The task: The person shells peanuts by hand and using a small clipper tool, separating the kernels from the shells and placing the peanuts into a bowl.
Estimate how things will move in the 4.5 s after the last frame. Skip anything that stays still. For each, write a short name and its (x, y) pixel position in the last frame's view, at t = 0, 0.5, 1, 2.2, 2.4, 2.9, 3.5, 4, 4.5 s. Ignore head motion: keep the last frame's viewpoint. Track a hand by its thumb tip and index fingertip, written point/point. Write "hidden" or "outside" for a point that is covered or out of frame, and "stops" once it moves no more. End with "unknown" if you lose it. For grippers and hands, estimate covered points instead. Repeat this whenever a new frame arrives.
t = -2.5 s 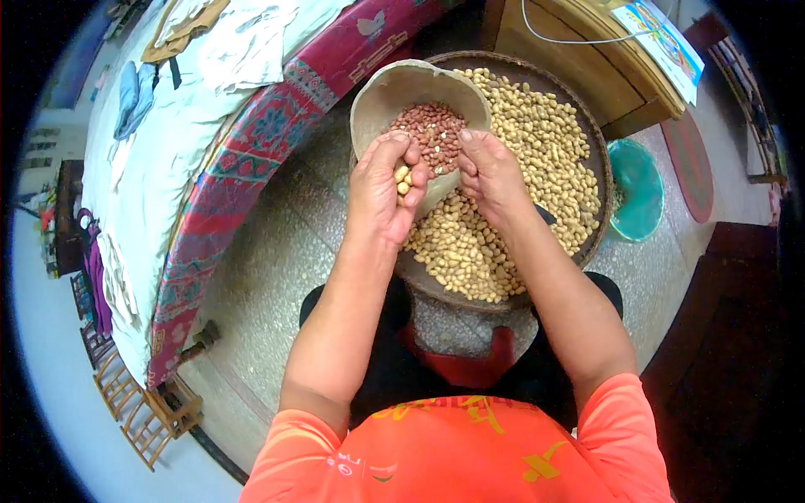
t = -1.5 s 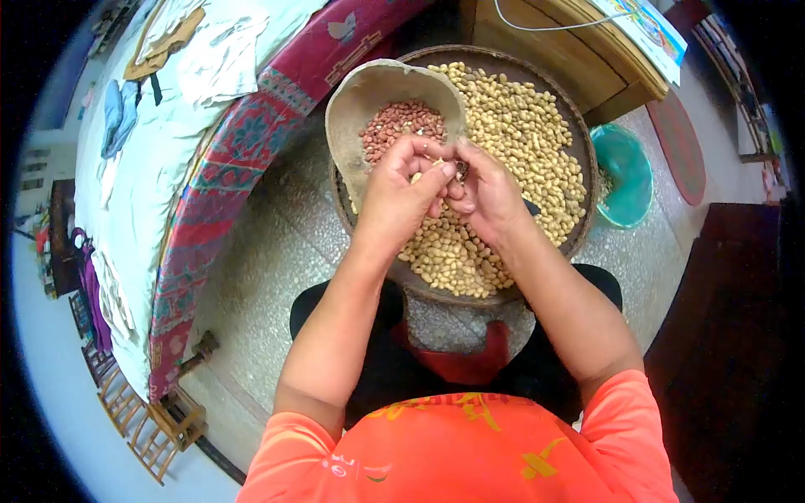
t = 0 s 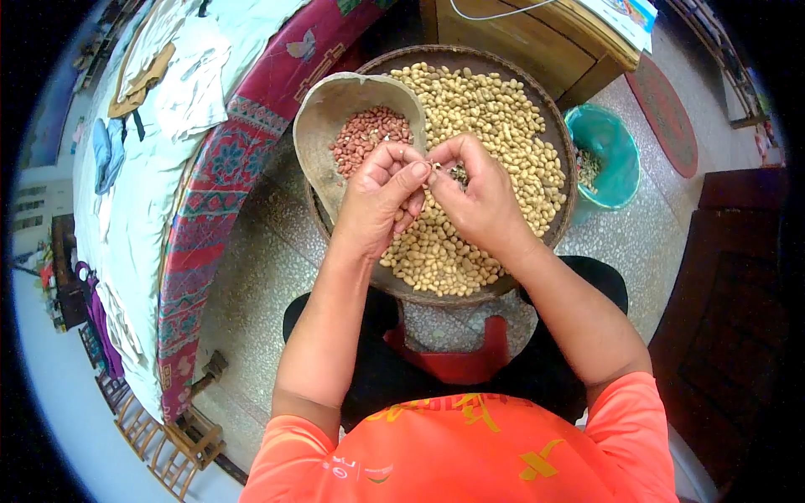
handful of broken peanut shells: (459, 176) (461, 176) (455, 164) (461, 180) (462, 183) (456, 178) hidden hidden (474, 165)
left hand: (423, 163)/(417, 166) (428, 172)/(426, 174) (411, 161)/(413, 167) (419, 159)/(421, 155) (407, 159)/(412, 152) (406, 166)/(409, 160) (410, 163)/(426, 166) (412, 161)/(429, 167) (422, 164)/(431, 172)
right hand: (433, 172)/(442, 159) (439, 173)/(451, 166) (429, 164)/(434, 169) (443, 158)/(441, 164) (455, 156)/(452, 161) (424, 175)/(428, 158) (428, 174)/(437, 160) (435, 172)/(442, 164) (439, 163)/(441, 159)

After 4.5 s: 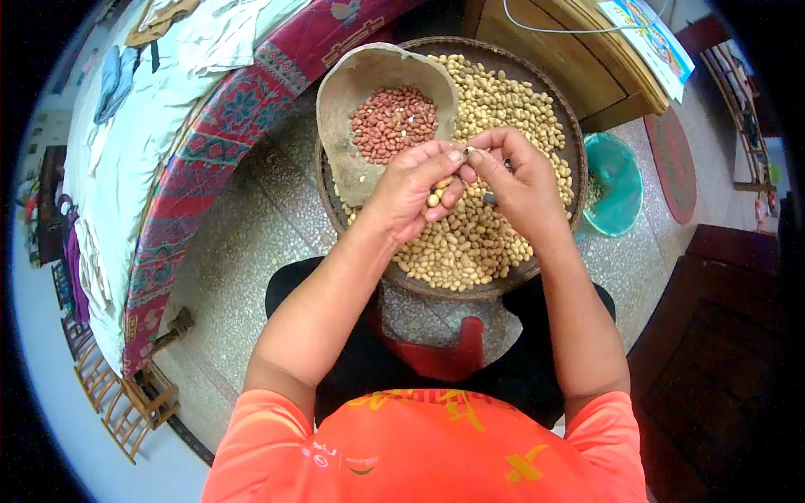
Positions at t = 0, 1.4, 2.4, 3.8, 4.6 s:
handful of unshelled peanuts: (436, 192) (428, 191) (430, 200) (437, 213) hidden
pale peanut pod: hidden (461, 152) (461, 168) (475, 172) (476, 163)
left hand: (457, 152)/(463, 161) (441, 135)/(458, 150) (454, 149)/(463, 160) (467, 166)/(469, 179) (474, 165)/(471, 175)
right hand: (474, 154)/(476, 151) (471, 159)/(474, 157) (614, 137)/(619, 130) (479, 180)/(478, 171) (483, 169)/(478, 167)

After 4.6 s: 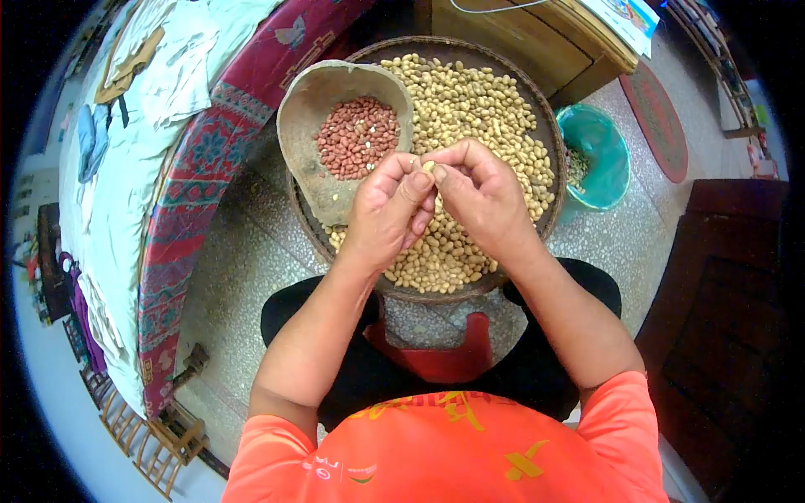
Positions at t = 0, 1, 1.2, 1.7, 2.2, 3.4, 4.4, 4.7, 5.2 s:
handful of broken peanut shells: hidden hidden hidden (430, 159) (427, 176) hidden hidden hidden hidden
pale peanut pod: (428, 166) (414, 155) (404, 162) hidden hidden hidden hidden hidden hidden
left hand: (425, 169)/(426, 178) (408, 158)/(413, 168) (383, 152)/(404, 164) (332, 121)/(334, 130) (346, 126)/(349, 128) (391, 144)/(410, 153) (421, 161)/(418, 170) (420, 164)/(421, 185) (399, 158)/(411, 181)
right hand: (435, 170)/(432, 169) (413, 162)/(418, 160) (413, 165)/(416, 161) (438, 152)/(425, 149) (433, 151)/(419, 161) (422, 147)/(425, 146) (428, 149)/(423, 151) (424, 149)/(420, 155) (418, 153)/(416, 160)

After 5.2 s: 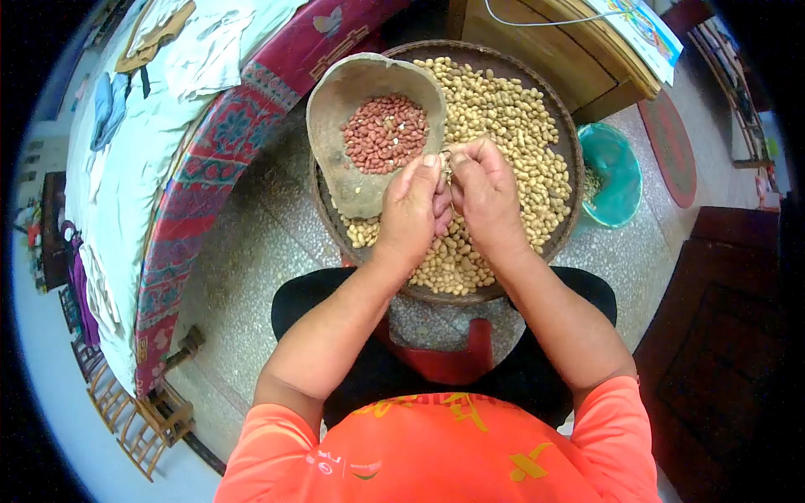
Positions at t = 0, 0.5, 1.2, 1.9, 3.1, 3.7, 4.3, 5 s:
handful of broken peanut shells: hidden (467, 175) hidden hidden (468, 189) (462, 185) (483, 183) (467, 180)
pale peanut pod: (445, 161) (403, 126) (443, 144) hidden hidden hidden hidden hidden
left hand: (437, 157)/(446, 180) (404, 133)/(389, 146) (426, 139)/(438, 175) (433, 150)/(455, 160) (337, 98)/(350, 109) (433, 146)/(432, 145) (403, 119)/(390, 118) (415, 126)/(419, 127)
right hand: (456, 154)/(451, 161) (470, 148)/(458, 151) (449, 148)/(435, 142) (453, 155)/(442, 158) (456, 158)/(442, 157) (465, 156)/(450, 166) (482, 154)/(469, 163) (468, 148)/(452, 152)

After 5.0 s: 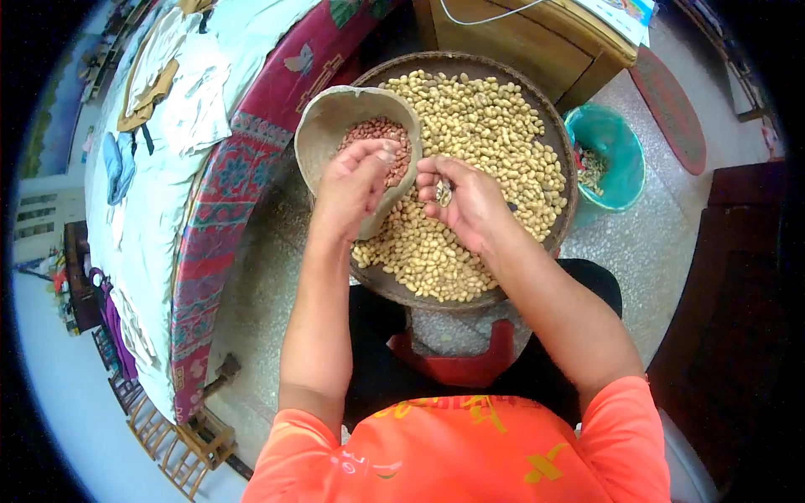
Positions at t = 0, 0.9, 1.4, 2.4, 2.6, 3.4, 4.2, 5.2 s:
handful of unshelled peanuts: hidden (403, 189) (388, 207) (393, 216) (396, 218) (396, 226) (399, 227) (386, 221)
pale peanut pod: hidden hidden (403, 170) (403, 170) (410, 173) (404, 185) (392, 180) (374, 171)
left hand: (382, 151)/(389, 150) (394, 174)/(409, 155) (392, 166)/(401, 163) (389, 164)/(419, 169) (392, 166)/(418, 176) (392, 178)/(414, 189) (381, 177)/(406, 190) (362, 170)/(391, 164)
right hand: (438, 161)/(424, 168) (438, 154)/(427, 164) (432, 153)/(423, 165) (405, 178)/(402, 171) (406, 181)/(413, 177) (406, 186)/(410, 192) (394, 185)/(397, 189) (381, 172)/(374, 175)

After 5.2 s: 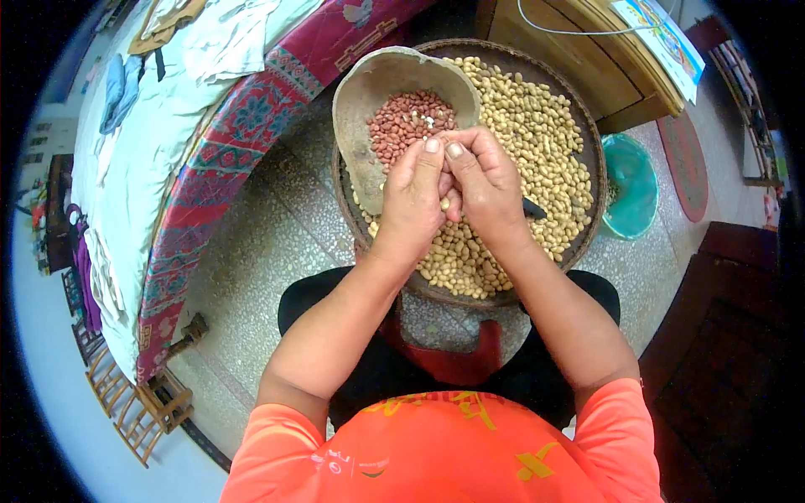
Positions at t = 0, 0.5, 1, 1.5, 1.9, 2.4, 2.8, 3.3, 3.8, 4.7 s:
handful of unshelled peanuts: (445, 202) (445, 202) (425, 185) (441, 208) (446, 213) (430, 175) (427, 180) (438, 188) (435, 190) (452, 204)
handful of broken peanut shells: hidden hidden hidden (469, 166) (468, 181) (488, 172) (480, 180) (471, 191) (502, 167) (498, 159)
left hand: (435, 140)/(462, 143) (427, 141)/(448, 159) (426, 146)/(432, 160) (449, 136)/(460, 178) (460, 147)/(481, 169) (430, 136)/(449, 140) (433, 129)/(448, 133) (421, 116)/(450, 135) (450, 136)/(454, 149) (456, 143)/(467, 161)
right hand: (452, 149)/(441, 149) (458, 150)/(445, 152) (443, 144)/(435, 153) (469, 132)/(452, 143) (467, 139)/(451, 148) (477, 130)/(464, 134) (460, 150)/(446, 149) (444, 183)/(446, 166) (463, 159)/(471, 146) (467, 146)/(464, 153)

